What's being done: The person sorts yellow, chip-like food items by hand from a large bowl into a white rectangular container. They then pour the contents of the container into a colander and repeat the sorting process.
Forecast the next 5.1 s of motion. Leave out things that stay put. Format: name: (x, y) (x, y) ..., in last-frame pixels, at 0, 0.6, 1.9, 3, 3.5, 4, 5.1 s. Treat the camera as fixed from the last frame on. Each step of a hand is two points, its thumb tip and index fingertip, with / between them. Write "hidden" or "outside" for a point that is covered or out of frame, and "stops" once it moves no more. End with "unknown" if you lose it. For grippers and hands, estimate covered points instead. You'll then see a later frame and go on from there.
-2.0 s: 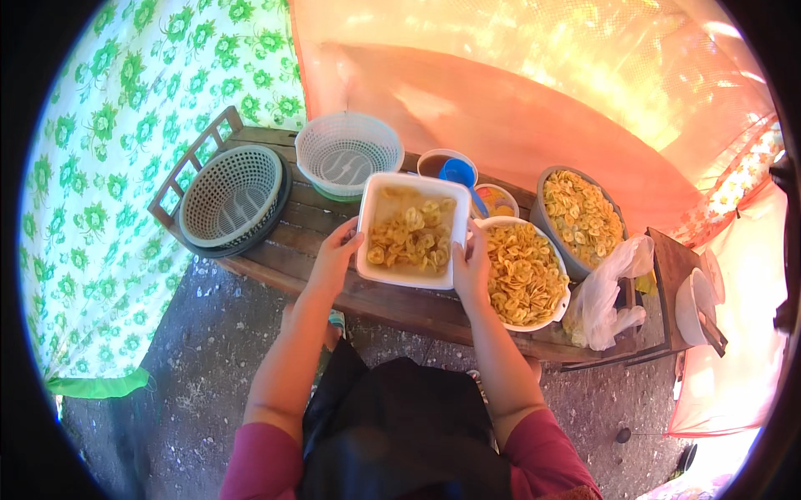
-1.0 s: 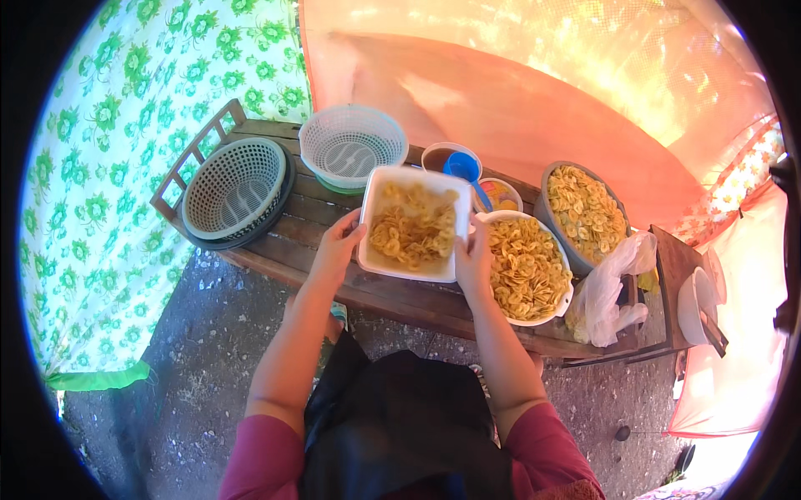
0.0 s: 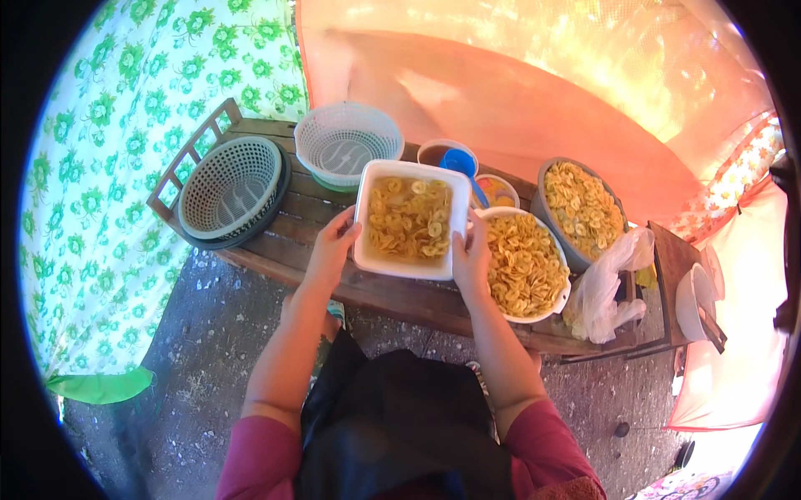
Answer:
white rectangular plastic container: (412, 220) (407, 226) (403, 214) (403, 207) (402, 202) (403, 194) (359, 73)
left hand: (359, 228)/(358, 211) (360, 227)/(359, 211) (351, 215)/(352, 201) (346, 214)/(347, 200) (345, 206)/(346, 193) (344, 201)/(348, 188) (312, 155)/(304, 149)
right hand: (454, 235)/(467, 212) (452, 236)/(464, 211) (449, 226)/(463, 204) (447, 222)/(461, 200) (448, 217)/(461, 192) (448, 214)/(462, 191) (343, 94)/(335, 74)

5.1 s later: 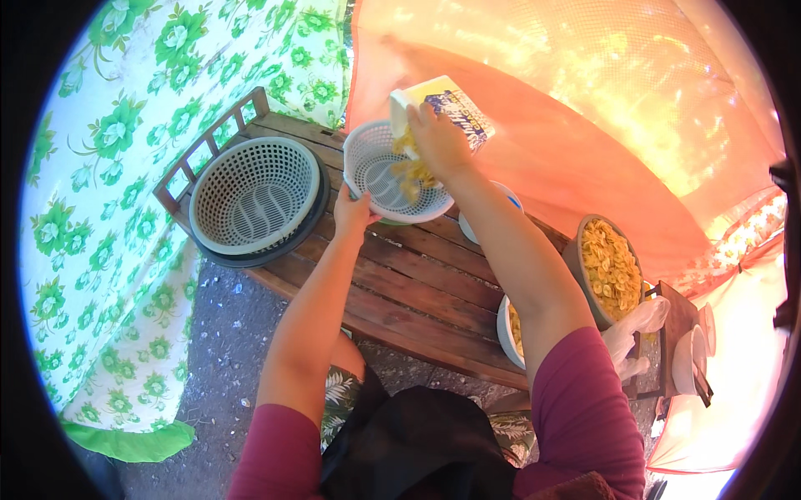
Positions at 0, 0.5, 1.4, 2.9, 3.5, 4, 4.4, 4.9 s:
white rectangular plastic container: (444, 115) (429, 114) (443, 131) (447, 144) (451, 269) (439, 286) (451, 289) (451, 289)
left hand: (369, 190)/(357, 179) (367, 185)/(355, 175) (360, 188)/(349, 177) (343, 193)/(337, 182) (388, 265)/(389, 258) (394, 281)/(390, 261) (532, 355)/(542, 299) (537, 348)/(553, 297)
right hand: (421, 135)/(415, 109) (414, 144)/(396, 119) (438, 155)/(416, 128) (450, 166)/(434, 133) (495, 295)/(511, 267) (517, 316)/(523, 302) (544, 357)/(570, 309) (538, 355)/(564, 312)

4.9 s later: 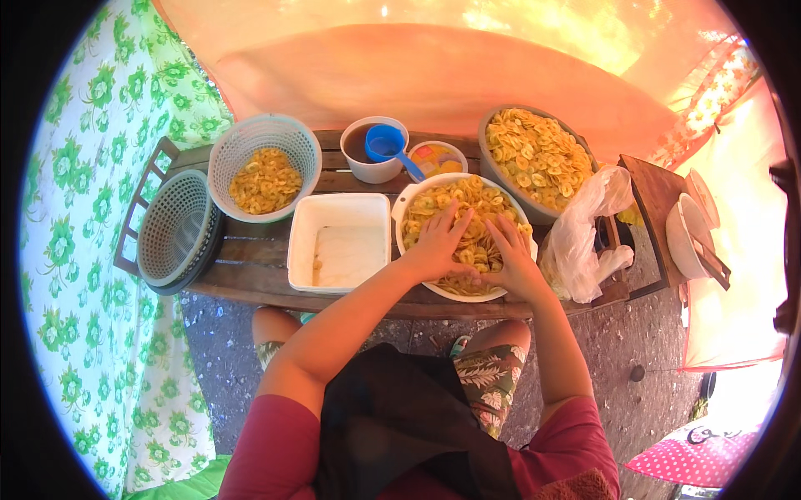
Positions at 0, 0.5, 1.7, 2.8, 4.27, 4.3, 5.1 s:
left hand: (473, 272)/(470, 210) (479, 226)/(461, 196) (500, 185)/(501, 181) (362, 191)/(366, 188) (493, 186)/(490, 181) (493, 184)/(491, 181) (357, 187)/(365, 183)
right hand: (478, 279)/(490, 222) (485, 229)/(495, 199) (512, 187)/(499, 180) (431, 163)/(422, 161) (479, 214)/(491, 187) (480, 213)/(491, 187) (362, 213)/(366, 189)

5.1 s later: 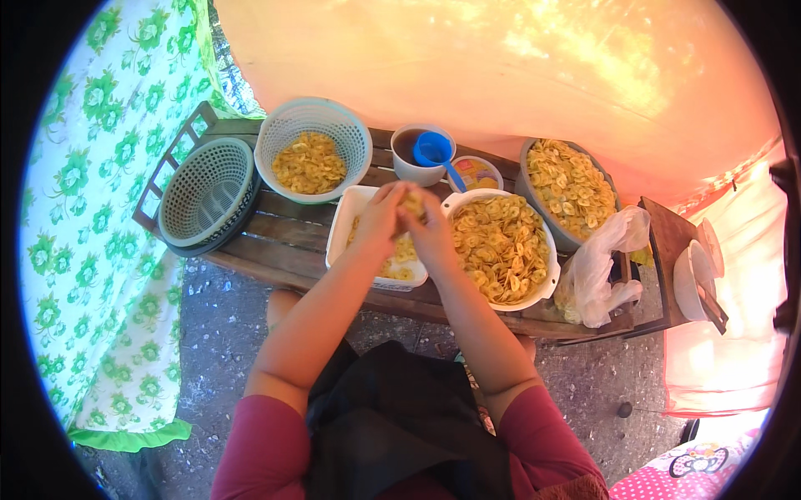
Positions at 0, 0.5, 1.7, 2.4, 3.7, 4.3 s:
white rectangular plastic container: (373, 240) (373, 240) (373, 240) (373, 240) (385, 238) (387, 229)
blue plastic scoop: (433, 149) (433, 149) (433, 149) (433, 149) (416, 145) (427, 144)
left hand: (402, 186)/(409, 184) (424, 185)/(422, 181) (512, 220)/(509, 220) (452, 187)/(456, 184) (342, 227)/(337, 223) (343, 220)/(338, 215)
right hand: (404, 212)/(410, 190) (518, 190)/(515, 181) (503, 245)/(516, 222) (457, 213)/(464, 184) (435, 151)/(437, 148) (456, 152)/(455, 150)

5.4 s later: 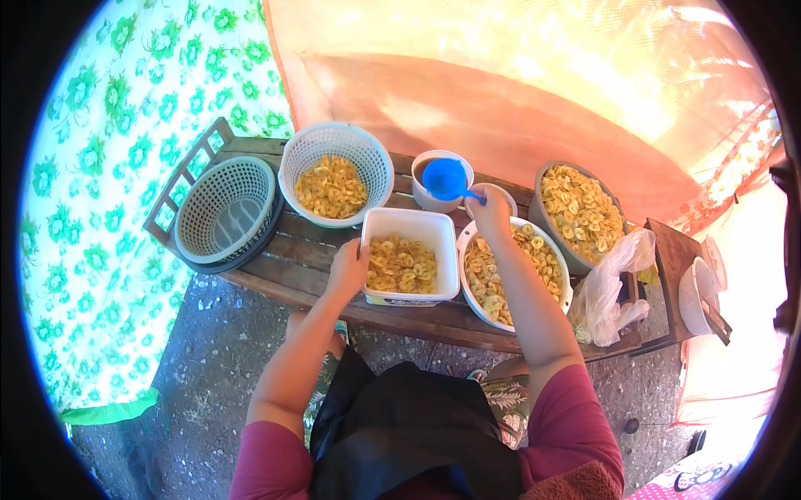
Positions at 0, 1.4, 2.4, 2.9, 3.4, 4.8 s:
white rectangular plastic container: (409, 256) (411, 247) (414, 244) (411, 243) (412, 242) (420, 229)
right hand: (467, 198)/(471, 192) (462, 262)/(473, 233) (462, 257)/(469, 231) (462, 252)/(468, 228) (461, 253)/(469, 229) (468, 251)/(478, 228)

